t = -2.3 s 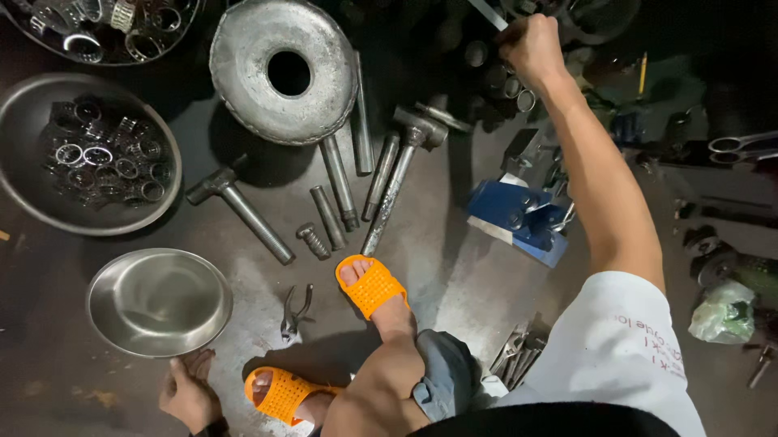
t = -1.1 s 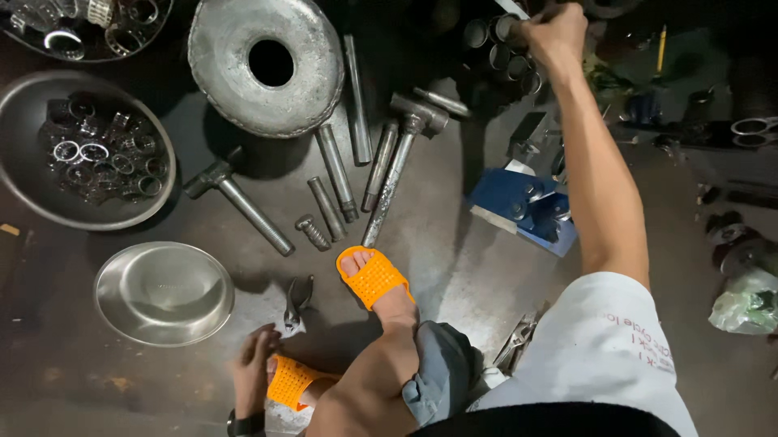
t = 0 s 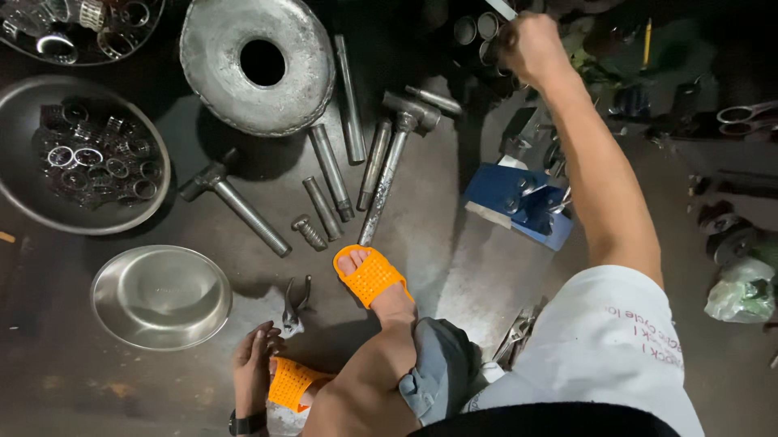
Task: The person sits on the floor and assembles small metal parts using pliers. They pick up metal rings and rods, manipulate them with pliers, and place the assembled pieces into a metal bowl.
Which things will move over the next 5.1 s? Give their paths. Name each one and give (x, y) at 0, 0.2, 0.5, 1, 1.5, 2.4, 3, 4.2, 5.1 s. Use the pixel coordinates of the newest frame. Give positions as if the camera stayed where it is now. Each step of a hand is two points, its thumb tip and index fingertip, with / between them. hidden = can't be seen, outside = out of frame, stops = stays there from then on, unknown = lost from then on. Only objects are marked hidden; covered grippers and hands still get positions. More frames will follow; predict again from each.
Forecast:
dark cylindrical cup: hidden hidden hidden hidden (518, 31) (550, 48) (250, 323) (160, 313) (166, 304)
left hand: (261, 334)/(271, 325) (261, 332)/(272, 325) (258, 332)/(270, 325) (254, 336)/(266, 327) (252, 334)/(264, 328) (252, 334)/(265, 328) (281, 331)/(219, 284) (235, 383)/(227, 375) (231, 372)/(226, 364)
right hand: (513, 43)/(518, 53) (497, 54)/(511, 36) (516, 46)/(528, 41) (521, 23)/(521, 23) (502, 44)/(502, 42) (543, 47)/(549, 45) (262, 344)/(280, 330) (188, 310)/(146, 313) (192, 305)/(152, 304)

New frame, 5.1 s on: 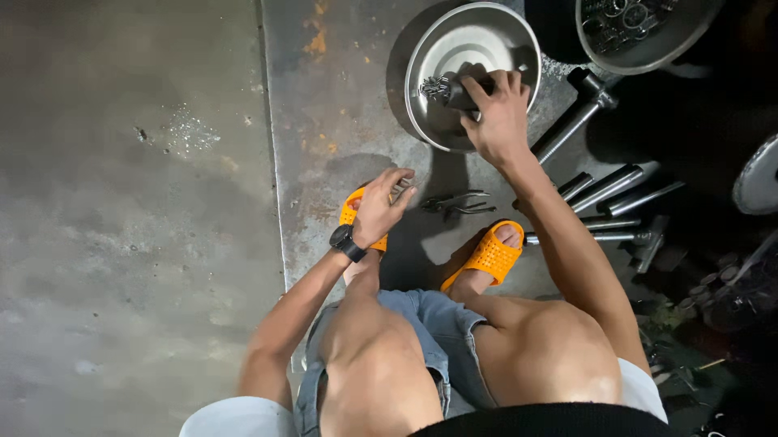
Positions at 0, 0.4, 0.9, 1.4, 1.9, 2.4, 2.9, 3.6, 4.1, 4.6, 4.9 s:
dark cylindrical cup: (463, 91) (503, 114) (484, 147) (511, 172) (526, 191) (558, 222) (771, 347) (750, 312) hidden hidden hidden
left hand: (414, 187)/(413, 176) (415, 179)/(417, 169) (457, 154)/(473, 146) (488, 176)/(507, 169) (486, 199)/(511, 185) (529, 232)/(549, 226) (502, 243)/(501, 237) (496, 225)/(492, 221) (493, 226)/(490, 220) (508, 212)/(506, 204) (548, 128)/(536, 128)
right hand: (462, 117)/(465, 78) (484, 120)/(498, 89) (483, 149)/(497, 119) (506, 181)/(523, 153) (525, 200)/(547, 173) (549, 229)/(561, 207) (763, 340)/outside (737, 311)/(765, 308) (756, 336)/(768, 330) (537, 237)/(536, 253) (536, 220)/(534, 221)

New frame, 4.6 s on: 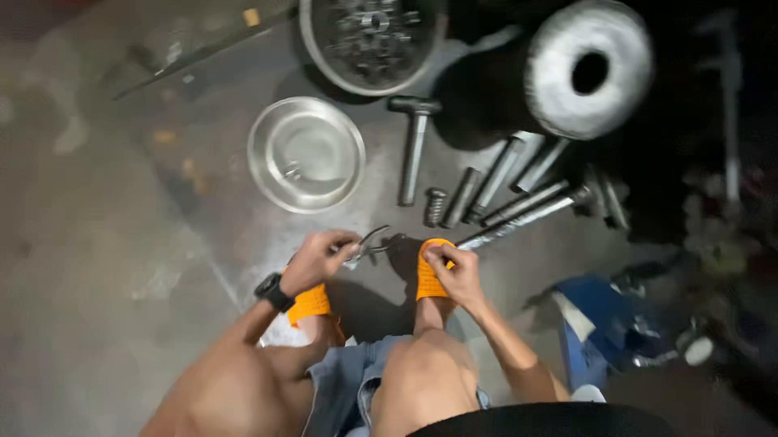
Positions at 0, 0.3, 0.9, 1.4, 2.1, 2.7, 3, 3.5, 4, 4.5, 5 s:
metal bearing cage ring: hidden hidden hidden (381, 49) (349, 89) (339, 171) (300, 195) (261, 220) (254, 193) (257, 187) (259, 186)
left hand: (358, 245)/(361, 238) (330, 171)/(329, 174) (395, 90)/(389, 82) (371, 45)/(388, 38) (352, 110)/(335, 76) (347, 181)/(332, 170) (311, 205)/(299, 203) (258, 223)/(264, 223) (251, 200)/(256, 194) (260, 197)/(258, 187) (259, 196)/(260, 186)
right hand: (424, 251)/(429, 266) (404, 238)/(404, 239) (434, 237)/(431, 237) (419, 227)/(417, 229) (414, 227)/(412, 228) (409, 239)/(411, 233) (379, 190)/(382, 183) (303, 181)/(289, 161) (264, 179)/(269, 181) (262, 189)/(271, 185) (282, 171)/(286, 172)

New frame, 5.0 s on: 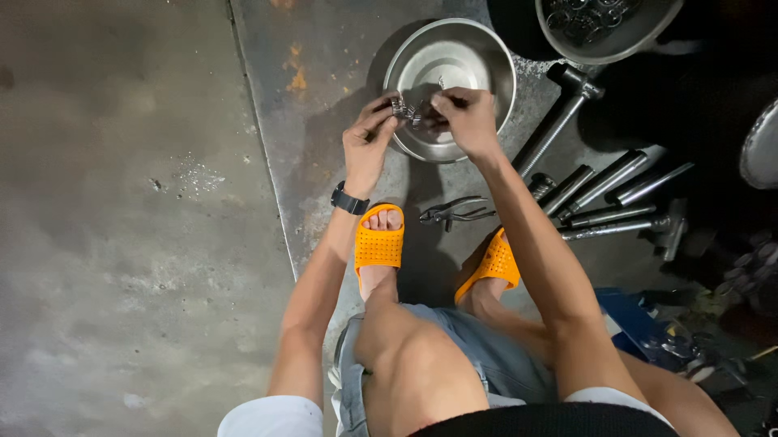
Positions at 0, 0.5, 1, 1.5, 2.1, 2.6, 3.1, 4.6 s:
right hand: (430, 98)/(429, 101) (406, 105)/(412, 105) (419, 130)/(421, 103) (423, 105)/(421, 103) (418, 98)/(422, 96) (425, 119)/(433, 117) (422, 125)/(429, 116) (433, 105)/(433, 101)

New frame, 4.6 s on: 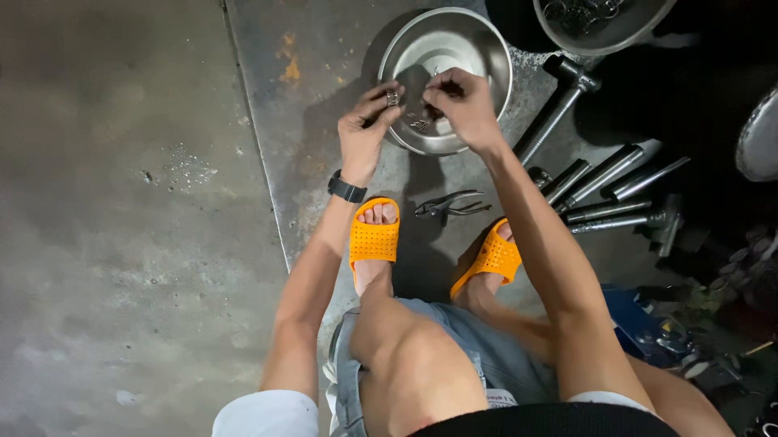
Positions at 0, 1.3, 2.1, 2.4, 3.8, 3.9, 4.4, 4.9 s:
metal pliers: (446, 206) (446, 206) (446, 206) (446, 206) (455, 109) (456, 109) (454, 119) (447, 119)
metal bearing cage ring: (393, 97) (397, 98) (408, 103) (413, 102) (428, 95) (430, 96) (428, 103) (423, 104)
left hand: (401, 110)/(399, 97) (398, 107)/(400, 96) (413, 113)/(415, 106) (417, 117)/(415, 109) (426, 99)/(430, 104) (427, 99)/(431, 104) (424, 103)/(430, 112) (417, 103)/(423, 114)
right hand: (427, 95)/(427, 91) (427, 132)/(426, 118) (413, 104)/(418, 95) (423, 87)/(441, 102) (461, 119)/(472, 126) (462, 119)/(473, 126) (457, 135)/(481, 147) (454, 132)/(470, 143)

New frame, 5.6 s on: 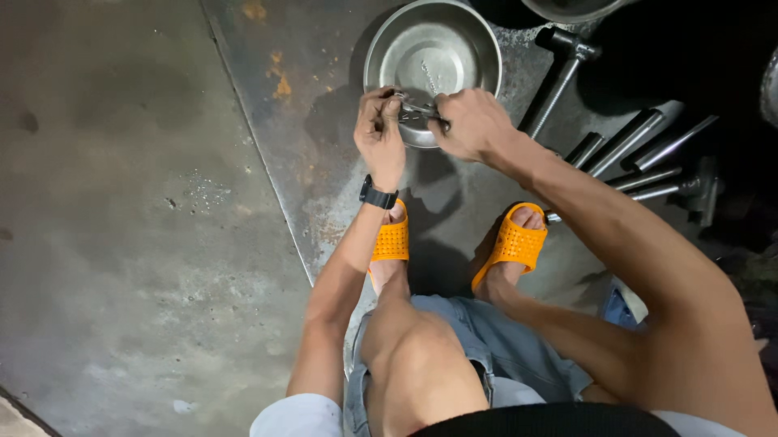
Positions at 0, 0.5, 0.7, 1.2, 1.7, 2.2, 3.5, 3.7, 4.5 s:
metal pliers: (427, 109) (425, 109) (426, 107) (462, 174) (453, 192) stops
metal bearing cage ring: (397, 98) (396, 96) (397, 95) (379, 83) (384, 97) (381, 95) (380, 99) (386, 98) (376, 94)
left hand: (391, 98)/(399, 112) (390, 93)/(395, 116) (396, 89)/(397, 112) (374, 84)/(384, 96) (384, 109)/(392, 107) (383, 108)/(384, 95) (379, 110)/(383, 98) (385, 111)/(391, 100) (380, 109)/(379, 95)
right hand: (438, 124)/(451, 123) (438, 123)/(449, 119) (442, 115)/(448, 117) (471, 183)/(457, 164) (425, 129)/(426, 121) (408, 84)/(404, 77) (403, 92)/(399, 88) (390, 101)/(393, 94) (427, 106)/(422, 102)

